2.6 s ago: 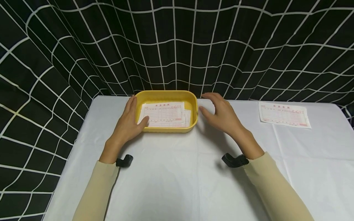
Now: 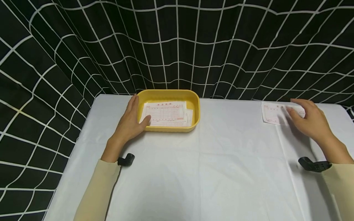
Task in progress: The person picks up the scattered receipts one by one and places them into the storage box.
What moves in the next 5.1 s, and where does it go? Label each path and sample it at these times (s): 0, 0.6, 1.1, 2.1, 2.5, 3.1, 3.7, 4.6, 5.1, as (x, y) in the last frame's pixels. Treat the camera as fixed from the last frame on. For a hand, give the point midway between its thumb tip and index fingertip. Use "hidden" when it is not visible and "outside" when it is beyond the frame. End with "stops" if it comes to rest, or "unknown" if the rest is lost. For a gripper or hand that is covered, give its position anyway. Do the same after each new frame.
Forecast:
white receipt with red print: (282, 114) (282, 114) (282, 114) (282, 114) (285, 115) (286, 116) (289, 119) (276, 121) (264, 120)
right hand: (288, 104) (309, 104) (308, 109) (302, 111) (301, 111) (302, 114) (308, 126) (297, 125) (285, 123)

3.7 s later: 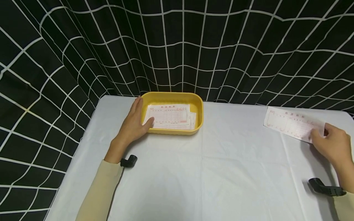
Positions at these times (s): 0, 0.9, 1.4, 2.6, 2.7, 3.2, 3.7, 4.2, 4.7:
white receipt with red print: (294, 125) (280, 126) (268, 125) (218, 115) (214, 115) (199, 114) (183, 114) (172, 118) (171, 122)
right hand: (313, 132) (302, 130) (290, 128) (244, 117) (241, 116) (224, 112) (207, 110) (195, 113) (200, 113)

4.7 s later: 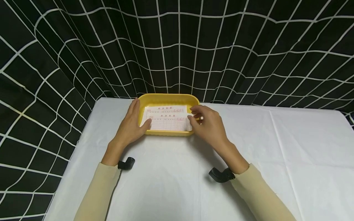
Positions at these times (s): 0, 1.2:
right hand: (197, 114) (224, 119)

